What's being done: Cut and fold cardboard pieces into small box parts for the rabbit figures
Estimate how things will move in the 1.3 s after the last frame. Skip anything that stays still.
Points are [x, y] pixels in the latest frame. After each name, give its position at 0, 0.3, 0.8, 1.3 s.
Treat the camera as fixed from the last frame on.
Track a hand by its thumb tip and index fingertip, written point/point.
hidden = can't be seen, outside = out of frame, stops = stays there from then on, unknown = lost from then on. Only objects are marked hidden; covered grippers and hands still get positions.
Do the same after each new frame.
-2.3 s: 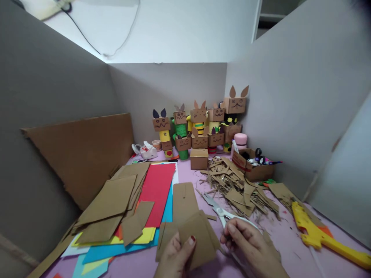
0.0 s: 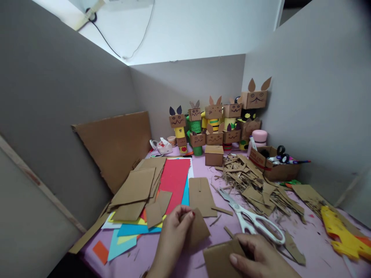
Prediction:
stack of small cardboard rectangles: [224, 259] [223, 260] [226, 252] [236, 235]
small brown cardboard rectangle: [195, 228] [201, 222] [208, 219] [212, 219]
left hand: [194, 214]/[194, 215] [195, 211]/[191, 202] [205, 230]/[213, 236] [207, 231]/[208, 233]
right hand: [229, 258]/[236, 265] [228, 258]/[238, 268] [231, 229]/[242, 250] [244, 214]/[234, 227]

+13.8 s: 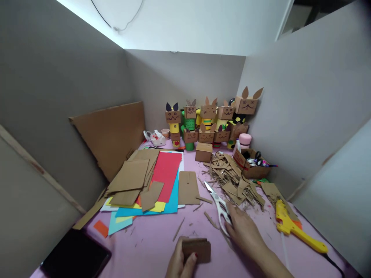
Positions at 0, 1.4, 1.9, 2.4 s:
stack of small cardboard rectangles: [197, 250] [202, 255] [203, 255] [194, 275]
white-handled scissors: [219, 202] [221, 233] [208, 243] [195, 253]
left hand: [194, 251]/[194, 240] [197, 262]/[199, 252] [199, 259]/[200, 252] [197, 260]/[202, 252]
right hand: [229, 218]/[226, 202] [214, 257]/[218, 229] unknown

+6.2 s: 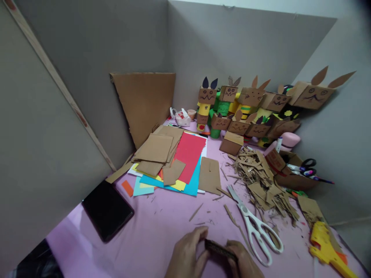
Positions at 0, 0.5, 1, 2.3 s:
left hand: [204, 253]/[210, 234] [208, 252]/[216, 229] [209, 253]/[212, 225] [210, 242]/[209, 224]

